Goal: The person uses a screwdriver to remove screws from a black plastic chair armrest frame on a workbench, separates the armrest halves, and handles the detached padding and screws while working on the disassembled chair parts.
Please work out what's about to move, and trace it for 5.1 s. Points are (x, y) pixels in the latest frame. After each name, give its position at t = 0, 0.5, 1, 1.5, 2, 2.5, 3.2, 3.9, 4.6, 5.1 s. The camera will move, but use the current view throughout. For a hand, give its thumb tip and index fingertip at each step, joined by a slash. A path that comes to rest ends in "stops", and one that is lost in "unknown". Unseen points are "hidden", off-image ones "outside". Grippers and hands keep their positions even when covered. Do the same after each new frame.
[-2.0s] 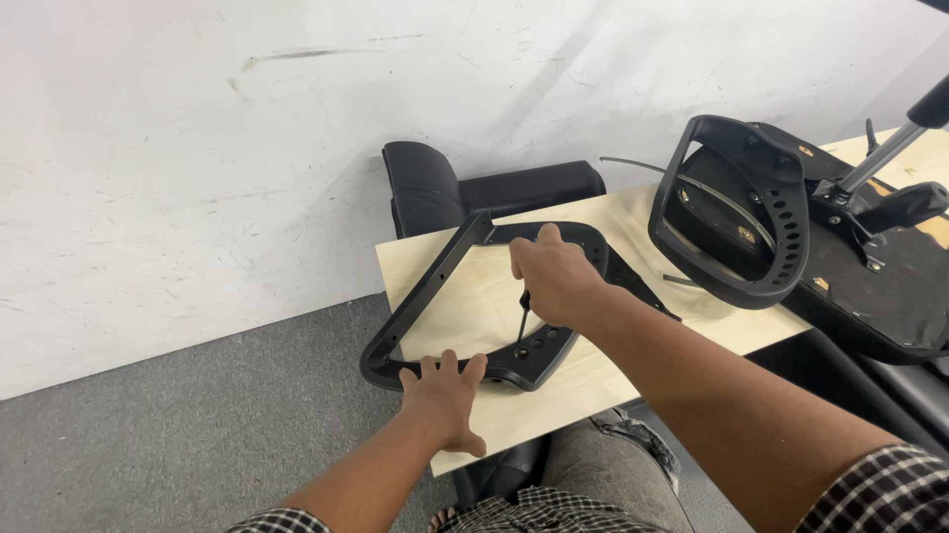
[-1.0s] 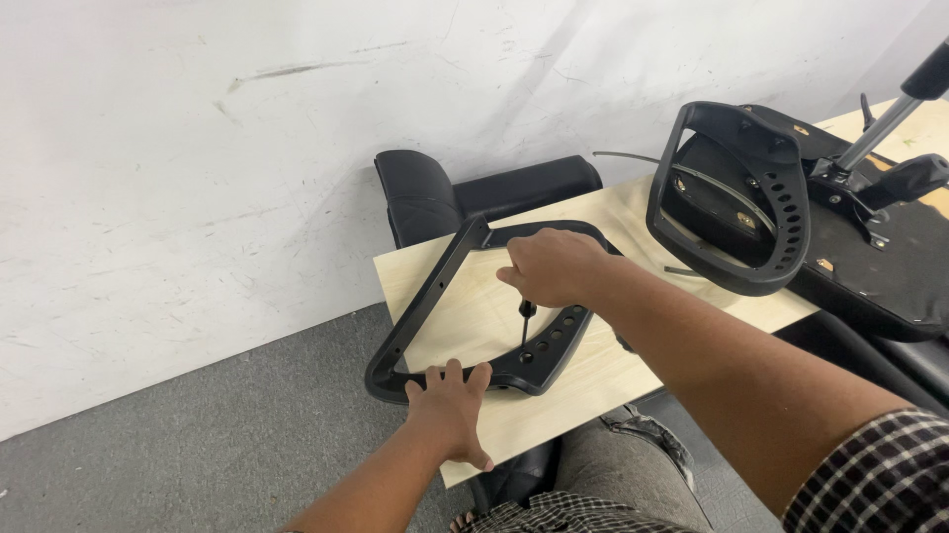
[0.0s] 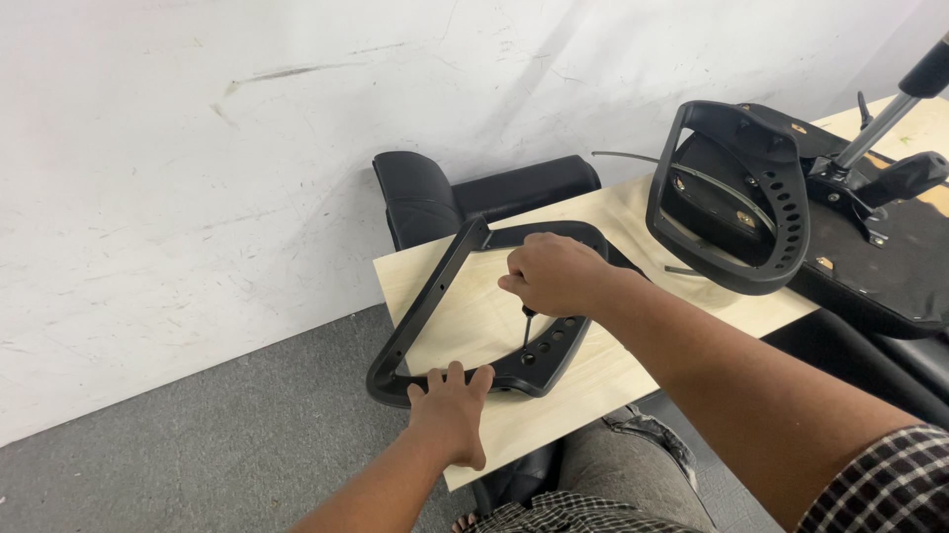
black-handled screwdriver: (529, 311) (528, 313) (531, 311) (584, 330) (580, 348) (583, 346) (583, 338) (585, 331) (557, 314) (497, 322)
black plastic armrest frame: (546, 346) (546, 345) (546, 347) (547, 343) (551, 332) (553, 330) (551, 329) (562, 317) (554, 324) (541, 341)
left hand: (474, 470)/(485, 374) (484, 472)/(483, 373) (486, 470)/(484, 371) (495, 456)/(479, 370) (544, 395)/(512, 355) (536, 400)/(503, 347) (536, 391)/(500, 348) (541, 343)/(500, 295) (562, 379)/(529, 309) (506, 352)/(479, 346)
right hand: (500, 284)/(520, 284) (505, 283)/(525, 288) (528, 287)/(518, 291) (639, 320)/(632, 317) (630, 345)/(622, 346) (636, 347)/(627, 346) (631, 335)/(626, 337) (634, 328)/(628, 333) (578, 289)/(571, 297) (552, 332)/(545, 325)

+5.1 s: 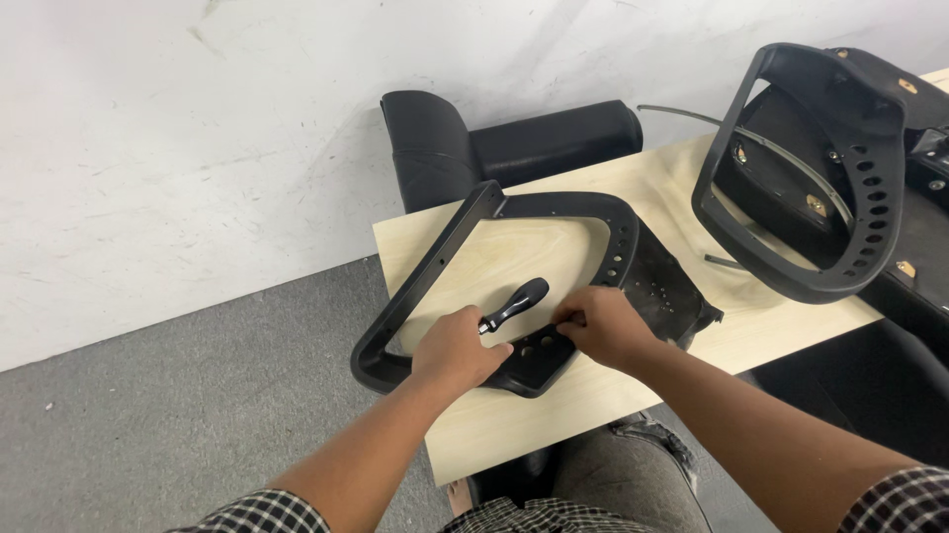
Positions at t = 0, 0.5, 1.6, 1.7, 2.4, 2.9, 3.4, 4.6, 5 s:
black-handled screwdriver: (501, 315) (490, 316) (485, 325) (485, 324) (485, 328) (503, 330) (557, 303) (536, 320) (531, 315)
black plastic armrest frame: (549, 341) (547, 337) (548, 343) (549, 342) (550, 338) (538, 341) (547, 347) (528, 344) (527, 338)
left hand: (507, 351)/(480, 339) (499, 360)/(471, 332) (517, 397)/(463, 319) (517, 401)/(466, 318) (515, 396)/(468, 323) (502, 365)/(485, 337) (474, 380)/(439, 356) (449, 359)/(363, 325) (468, 350)/(440, 363)
right hand: (563, 330)/(556, 321) (534, 345)/(533, 336) (534, 349)/(536, 340) (532, 346)/(538, 338) (530, 344)/(529, 345) (530, 282)/(525, 295) (578, 294)/(584, 291) (561, 346)/(550, 315) (558, 346)/(554, 318)

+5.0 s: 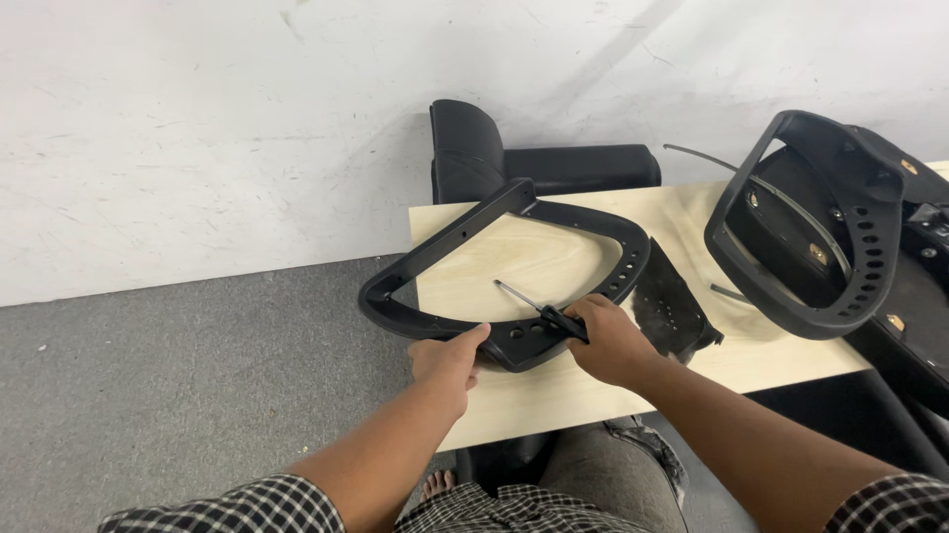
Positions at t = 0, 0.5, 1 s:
black plastic armrest frame: (543, 332) (545, 342) (524, 352)
left hand: (486, 332)/(455, 344) (469, 334)/(467, 337) (448, 324)/(446, 329)

